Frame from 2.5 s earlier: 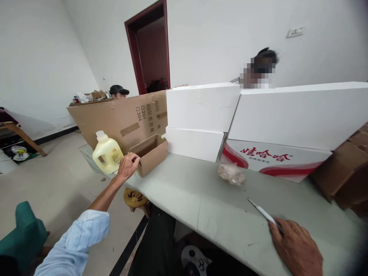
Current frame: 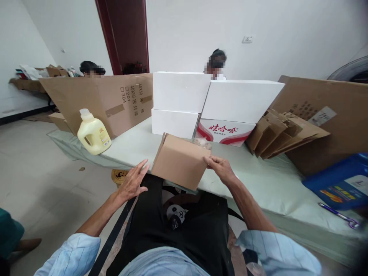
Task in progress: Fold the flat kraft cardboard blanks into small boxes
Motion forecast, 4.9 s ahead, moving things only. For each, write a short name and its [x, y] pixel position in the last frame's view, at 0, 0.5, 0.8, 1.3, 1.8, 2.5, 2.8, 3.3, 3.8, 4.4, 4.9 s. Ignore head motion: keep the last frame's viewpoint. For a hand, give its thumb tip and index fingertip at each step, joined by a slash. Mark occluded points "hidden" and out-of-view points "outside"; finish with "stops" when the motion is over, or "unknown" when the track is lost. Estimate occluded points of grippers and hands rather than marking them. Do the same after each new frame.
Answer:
small kraft cardboard box: [181, 161] [183, 174] [181, 164] [179, 162] [179, 162] [177, 163] stops
white craft knife: hidden hidden hidden [221, 165] [223, 166] [196, 158] [194, 158] [191, 155] [189, 155] [190, 156] [196, 156]
strip of clear tape: hidden [185, 176] [182, 157] [179, 152] [179, 152] [177, 153] [177, 154] stops
left hand: [146, 186]/[150, 163] [157, 178]/[163, 153] [162, 178]/[159, 145] [163, 174]/[161, 151] [163, 174]/[159, 156] [162, 177]/[159, 159] [163, 178]/[161, 160] [163, 179]/[162, 162] stops
right hand: [201, 157]/[203, 165] [193, 157]/[197, 162] [192, 156]/[196, 160] [219, 168]/[220, 168] [227, 171]/[227, 172] [202, 158]/[200, 161] [199, 157]/[198, 159] [195, 154]/[199, 158] [192, 152]/[200, 158] [195, 153]/[201, 158] [203, 153]/[208, 158]

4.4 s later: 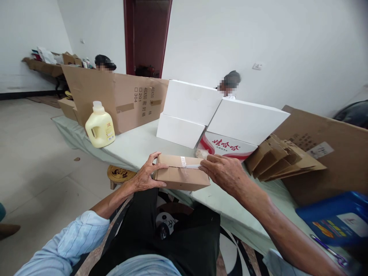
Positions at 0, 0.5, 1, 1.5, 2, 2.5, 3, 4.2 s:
white craft knife: [195, 166] [201, 168] [221, 181] [224, 186] [230, 193] stops
left hand: [165, 186]/[168, 168] [165, 185]/[168, 169] [164, 185]/[167, 167] [163, 187]/[170, 169] [161, 189]/[166, 166] [181, 174]/[183, 169] [183, 166]/[185, 168] [187, 166]/[185, 170]
right hand: [202, 164]/[206, 171] [209, 166]/[213, 172] [225, 181]/[224, 184] [214, 176]/[211, 172] [200, 176]/[197, 177] [196, 168]/[194, 173] [193, 165]/[193, 172] [193, 167]/[191, 172]

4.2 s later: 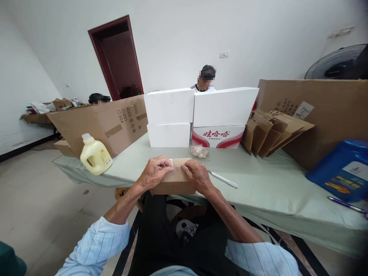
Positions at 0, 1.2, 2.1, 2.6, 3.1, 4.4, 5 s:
small kraft cardboard box: [174, 177] [168, 182] [169, 184] [169, 186] stops
strip of clear tape: [172, 163] [167, 165] [168, 170] [170, 171] [170, 174] stops
left hand: [172, 167]/[171, 171] [166, 160]/[164, 162] [170, 165]/[167, 167] [170, 168]/[167, 170] [169, 171]/[169, 172] [172, 183]/[172, 180] [171, 178]/[171, 183]
right hand: [183, 166]/[184, 171] [183, 178]/[185, 179] [185, 182]/[182, 172] [185, 184]/[182, 174] [185, 184]/[182, 174] [182, 179]/[181, 175] [183, 179]/[181, 175]

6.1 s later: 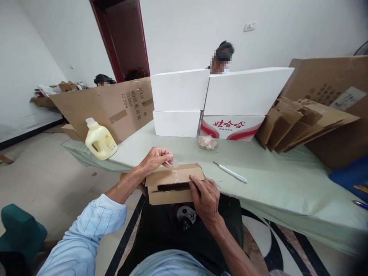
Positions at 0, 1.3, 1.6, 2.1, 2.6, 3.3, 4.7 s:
strip of clear tape: [174, 166] [174, 172] [176, 179] [176, 181] hidden hidden [174, 194]
left hand: [176, 157]/[172, 161] [172, 168]/[172, 174] [177, 175]/[178, 181] [176, 183]/[179, 187] [176, 184]/[179, 188] [178, 187]/[179, 192] [173, 190]/[177, 190]
right hand: [192, 181]/[188, 175] [194, 183]/[190, 175] [192, 182]/[189, 175] [193, 183]/[190, 177] [192, 183]/[189, 177] [192, 186]/[188, 179] [194, 198]/[190, 190]

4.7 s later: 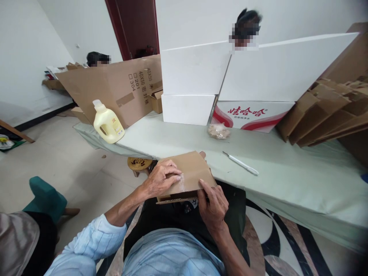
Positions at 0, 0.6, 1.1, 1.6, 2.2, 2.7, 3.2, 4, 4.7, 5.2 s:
small kraft cardboard box: [184, 177] [183, 178] [181, 177] [184, 177] [188, 180] [193, 176] [197, 173] [178, 146] [173, 145] [178, 146]
strip of clear tape: [181, 180] [180, 181] [168, 172] [183, 157] [218, 128] [222, 127] hidden hidden hidden hidden
left hand: [180, 176]/[184, 177] [178, 173]/[178, 178] [166, 161]/[162, 166] [182, 147]/[177, 153] [217, 129]/[214, 129] [222, 130]/[219, 125] [220, 131]/[220, 127] [164, 141]/[169, 138] [152, 145]/[161, 131] [158, 150]/[159, 135]
right hand: [201, 186]/[198, 178] [199, 187]/[197, 179] [200, 188]/[199, 179] [203, 188]/[202, 180] [206, 192]/[202, 185] unknown

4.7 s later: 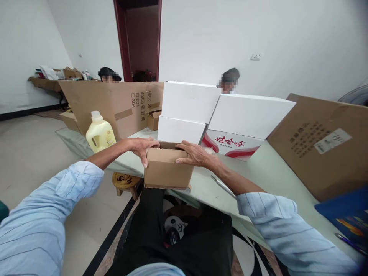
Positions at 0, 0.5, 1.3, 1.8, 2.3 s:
small kraft cardboard box: [168, 166] [173, 167] [179, 175] [177, 174] [179, 172]
left hand: [148, 164]/[157, 150] [153, 170]/[155, 154] [161, 164]/[156, 157] [159, 161]/[157, 159] [159, 154]/[154, 151]
right hand: [175, 161]/[175, 149] [182, 159]/[192, 158] [196, 161]/[198, 162] [196, 162]/[199, 160] [197, 184]/[194, 183]

